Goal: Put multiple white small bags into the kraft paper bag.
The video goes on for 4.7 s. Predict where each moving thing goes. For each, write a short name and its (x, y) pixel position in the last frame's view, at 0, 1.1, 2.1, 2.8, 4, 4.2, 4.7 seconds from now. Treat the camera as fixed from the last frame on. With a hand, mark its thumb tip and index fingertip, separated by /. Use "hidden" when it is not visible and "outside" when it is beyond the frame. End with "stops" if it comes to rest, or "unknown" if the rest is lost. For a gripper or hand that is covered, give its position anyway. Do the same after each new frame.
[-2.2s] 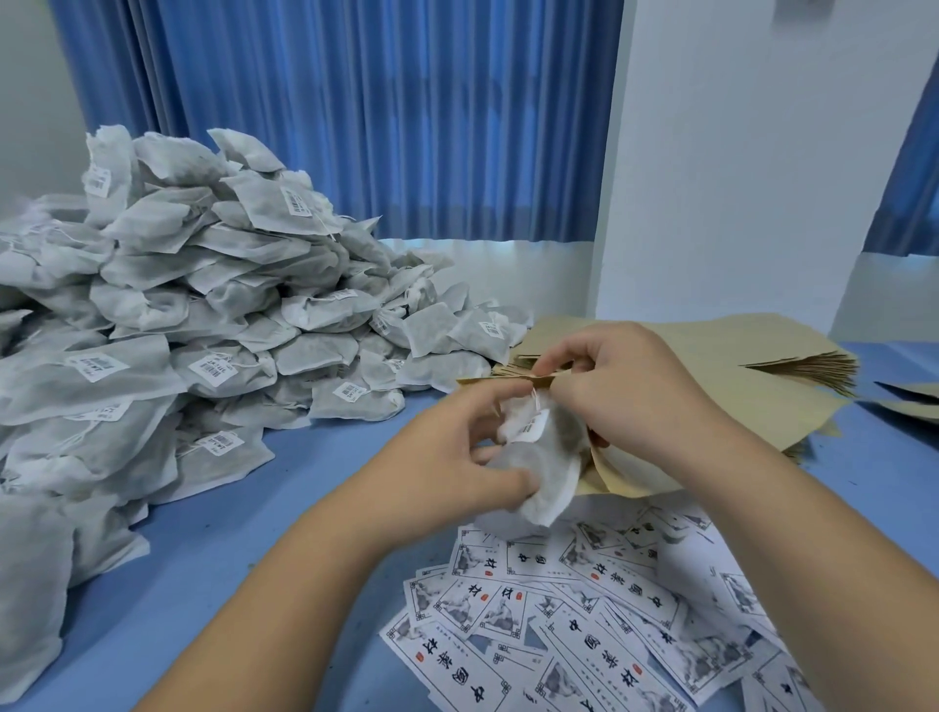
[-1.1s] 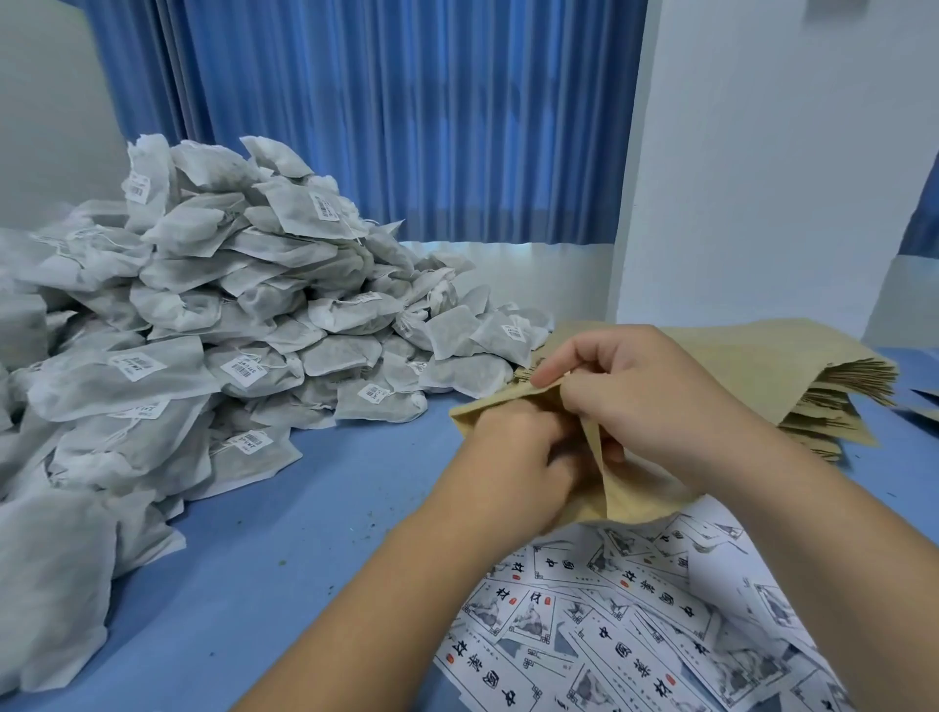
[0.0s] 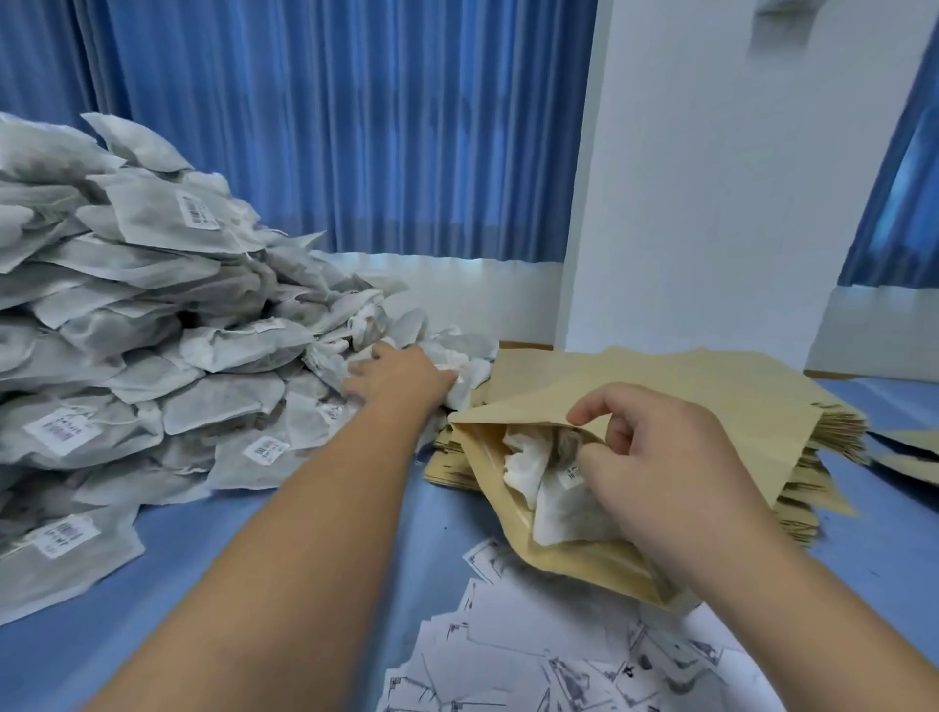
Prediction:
kraft paper bag: (646, 455) (717, 471) (693, 449) (685, 476) (616, 450) (480, 476) (518, 431)
small white sachet: (452, 373) (564, 511) (518, 475) (530, 502) (558, 480) hidden hidden
left hand: (451, 375)/(409, 358) (552, 524)/(580, 461) (524, 503)/(526, 495) (533, 521)/(550, 463) (526, 461)/(518, 432) (478, 497)/(483, 491) (550, 494)/(558, 524)
right hand: (590, 450)/(562, 431) (592, 441)/(566, 417) (534, 462)/(507, 427) (560, 540)/(560, 514) (630, 518)/(589, 481) (520, 595)/(476, 519) (543, 479)/(508, 426)

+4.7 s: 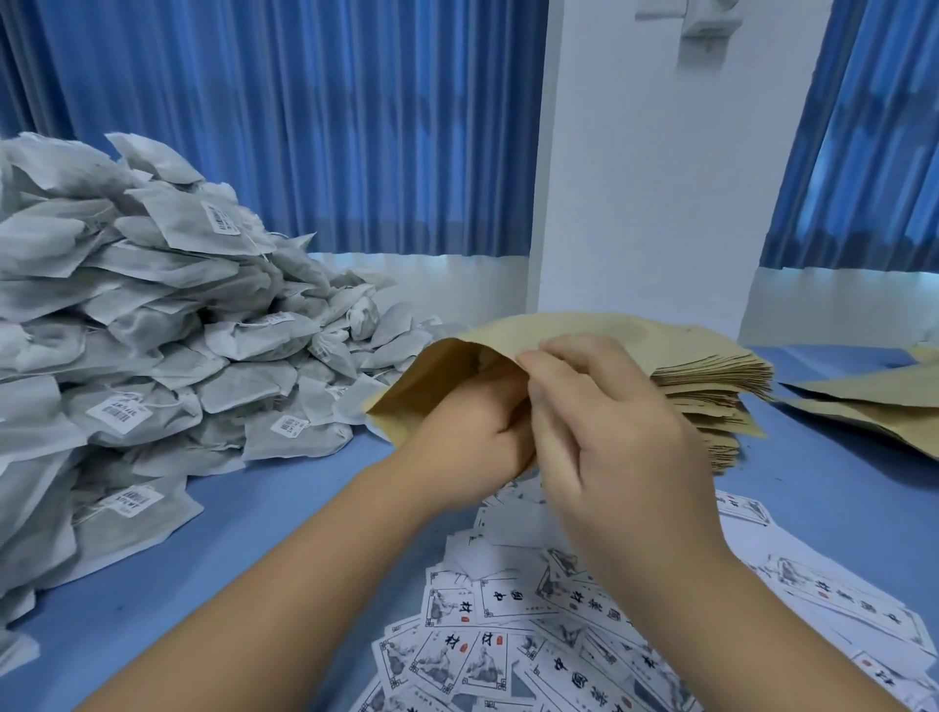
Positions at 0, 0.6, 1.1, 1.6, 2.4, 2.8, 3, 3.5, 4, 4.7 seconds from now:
kraft paper bag: (521, 367) (557, 370) (570, 362) (572, 359) (580, 362) (571, 356) (576, 362) (575, 362) (562, 367) (563, 362)
small white sachet: (358, 401) (358, 401) (404, 417) (482, 445) (533, 388) (544, 387) (549, 387) (558, 377) (544, 379) (555, 378)
printed paper label: hidden hidden hidden hidden hidden hidden hidden (540, 526) (532, 514) (545, 399)
left hand: (543, 414)/(551, 427) (450, 423)/(460, 416) (385, 443)/(399, 387) (457, 408)/(482, 384) (496, 409)/(495, 377) (533, 389)/(532, 389) (529, 390)/(544, 397) (531, 403)/(537, 402) (531, 518)/(529, 516) (496, 387)/(517, 382)
right hand: (542, 391)/(515, 362) (587, 359)/(580, 372) (583, 356)/(579, 376) (581, 354)/(578, 377) (587, 352)/(574, 374) (574, 352)/(583, 386) (581, 354)/(584, 382) (590, 347)/(593, 378) (596, 347)/(592, 375) (586, 349)/(575, 374)

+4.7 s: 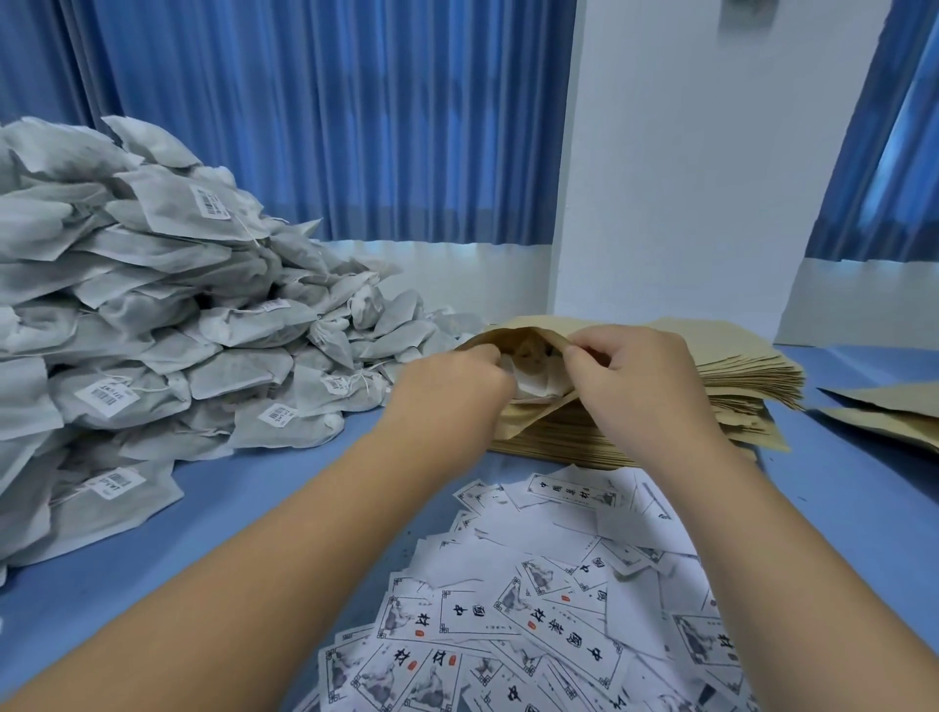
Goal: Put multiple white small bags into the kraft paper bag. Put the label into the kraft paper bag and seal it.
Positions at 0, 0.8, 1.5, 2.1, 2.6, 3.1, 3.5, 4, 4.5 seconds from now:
kraft paper bag: (550, 360) (487, 383) (473, 497) (475, 528) (475, 528) (487, 507) (480, 516) (498, 520) (488, 524)
small white sachet: (534, 379) (463, 393) hidden hidden hidden hidden hidden hidden hidden
printed paper label: (531, 399) (477, 429) hidden hidden hidden hidden hidden hidden hidden
left hand: (479, 384)/(504, 380) (440, 462)/(395, 319) (372, 506)/(402, 425) (418, 657)/(467, 593) (477, 684)/(478, 598) (364, 591)/(356, 582) (312, 582)/(332, 578) (337, 593)/(326, 604) (312, 592)/(317, 587)
right hand: (575, 347)/(563, 374) (540, 364)/(524, 383) (533, 528)/(494, 504) (563, 688)/(524, 647) (584, 698)/outside (647, 583)/(631, 603) (636, 616)/(613, 579) (684, 603)/(644, 581) (675, 578)/(644, 570)

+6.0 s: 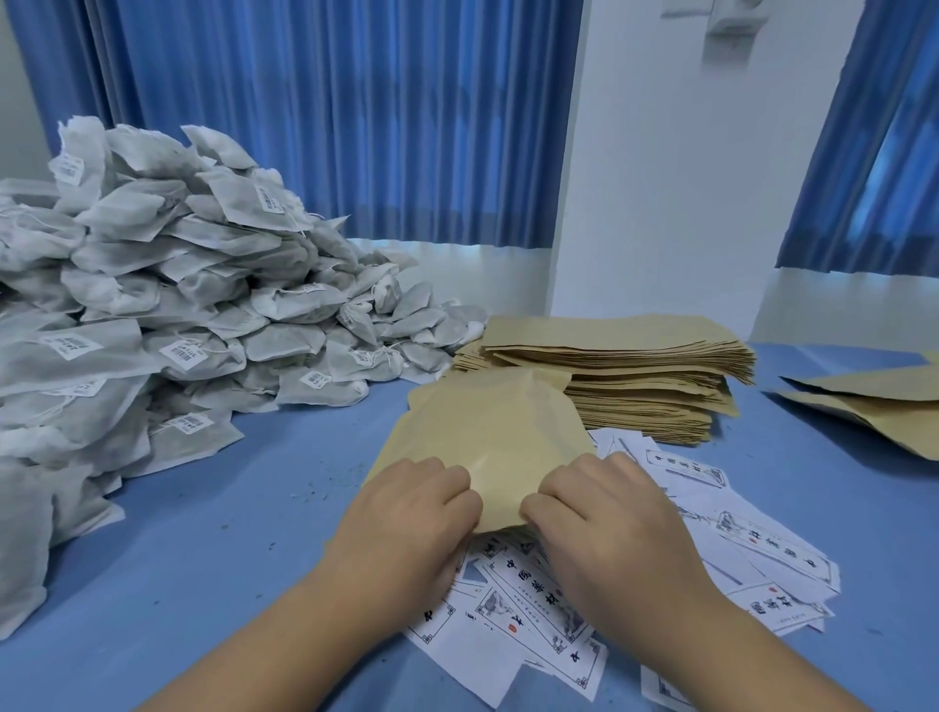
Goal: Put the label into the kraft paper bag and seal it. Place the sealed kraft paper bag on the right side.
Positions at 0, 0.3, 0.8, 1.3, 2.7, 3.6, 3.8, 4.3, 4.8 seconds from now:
kraft paper bag: (484, 440) (482, 446) (472, 442) (512, 441) outside outside hidden hidden hidden
kraft paper bag: (609, 332) (609, 332) (609, 332) (609, 332) (609, 332) (609, 332) (609, 332) (592, 322) (595, 320)
left hand: (445, 534)/(447, 537) (477, 521)/(462, 536) (466, 503)/(448, 519) (449, 483)/(462, 467) outside (466, 391)/(487, 388) (430, 412)/(445, 407) (443, 418)/(458, 410) (443, 415)/(456, 406)
right hand: (557, 506)/(546, 521) (549, 507)/(541, 524) (520, 482)/(521, 457) (558, 527)/(532, 430) outside (603, 413)/(594, 401) (576, 379)/(570, 355) (537, 384)/(545, 340) (592, 331)/(580, 338)

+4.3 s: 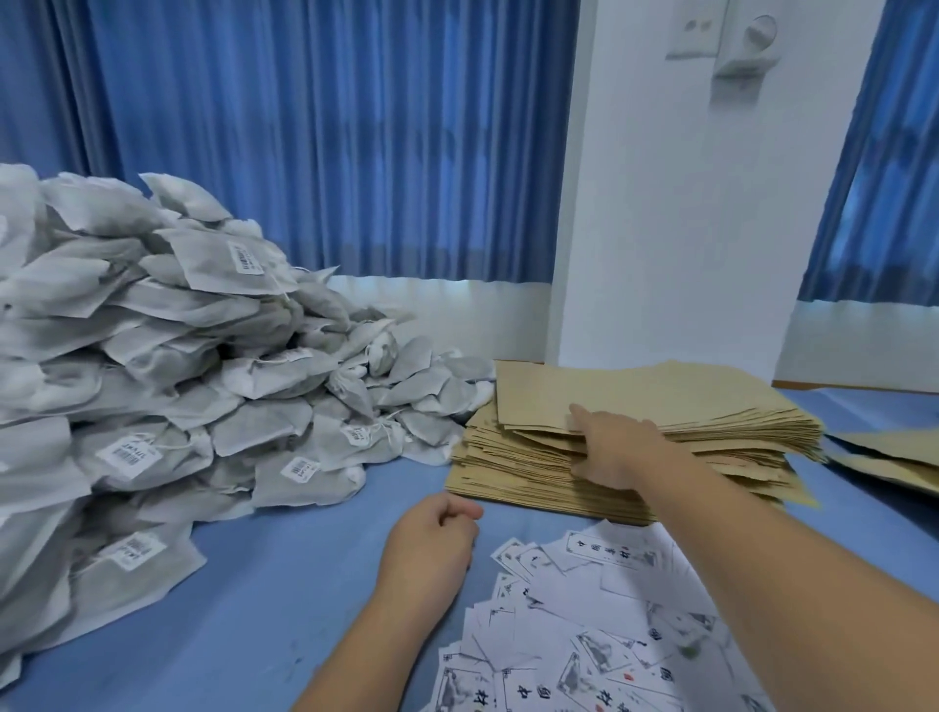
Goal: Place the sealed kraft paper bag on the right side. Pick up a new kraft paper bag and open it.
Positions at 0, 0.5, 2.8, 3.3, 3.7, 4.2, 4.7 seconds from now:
kraft paper bag: (638, 396) (644, 400) (586, 442) (604, 452) (573, 426) (546, 425) (569, 433)
right hand: (568, 464)/(571, 408) (641, 410)/(624, 415) (555, 515)/(473, 471) (480, 496)/(483, 490) (462, 498)/(457, 455) (484, 468)/(480, 468) (520, 459)/(526, 487)

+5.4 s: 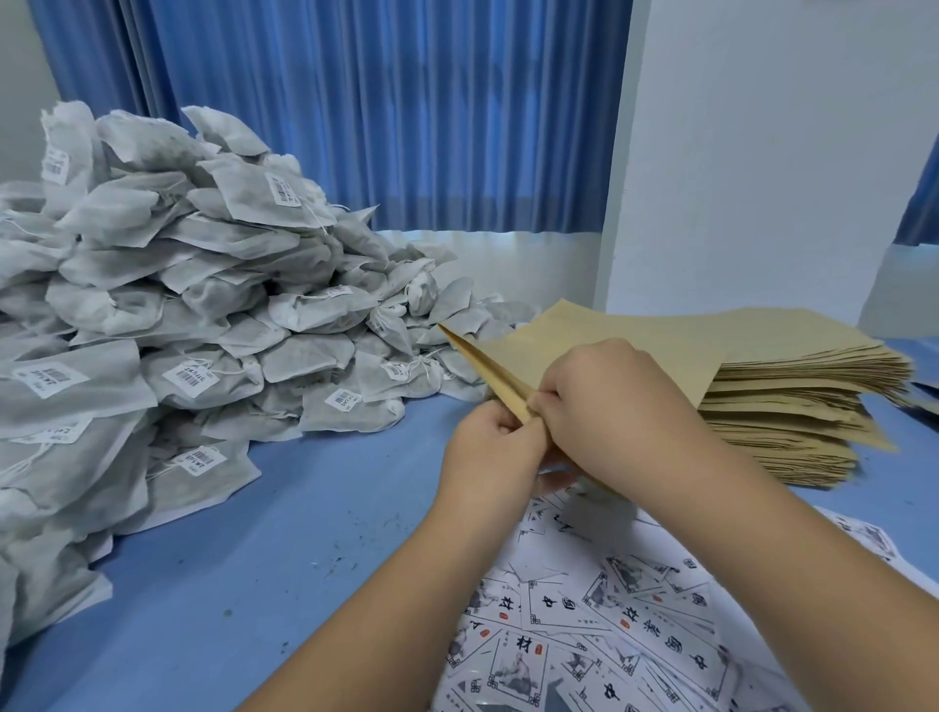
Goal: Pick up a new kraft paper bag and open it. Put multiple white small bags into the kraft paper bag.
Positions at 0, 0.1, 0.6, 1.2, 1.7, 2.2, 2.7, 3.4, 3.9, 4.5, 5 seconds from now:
kraft paper bag: (594, 367) (592, 369) (586, 371) (560, 372) (604, 373) (679, 425) (691, 418) (711, 413) (702, 409) (689, 416) (692, 414)
small white sachets with tags: (351, 410) (351, 410) (351, 410) (351, 410) (351, 410) (351, 410) (379, 406) (431, 451) (479, 417) (519, 436) (518, 447)
left hand: (556, 412)/(547, 429) (554, 413)/(541, 425) (527, 429)/(522, 426) (514, 432)/(526, 419) (518, 455)/(526, 449) (507, 412)/(501, 399) (368, 418)/(416, 377) (424, 484)/(439, 421) (455, 431)/(488, 413) (546, 459)/(521, 407) (527, 435)/(538, 422)
right hand: (538, 388)/(568, 413) (545, 391)/(569, 408) (530, 384)/(555, 407) (539, 414)/(541, 417) (566, 352)/(543, 347) (577, 382)/(552, 380) (584, 392)/(558, 387) (599, 390)/(569, 382) (594, 391)/(568, 384) (558, 407)/(532, 403) (559, 396)/(527, 395)

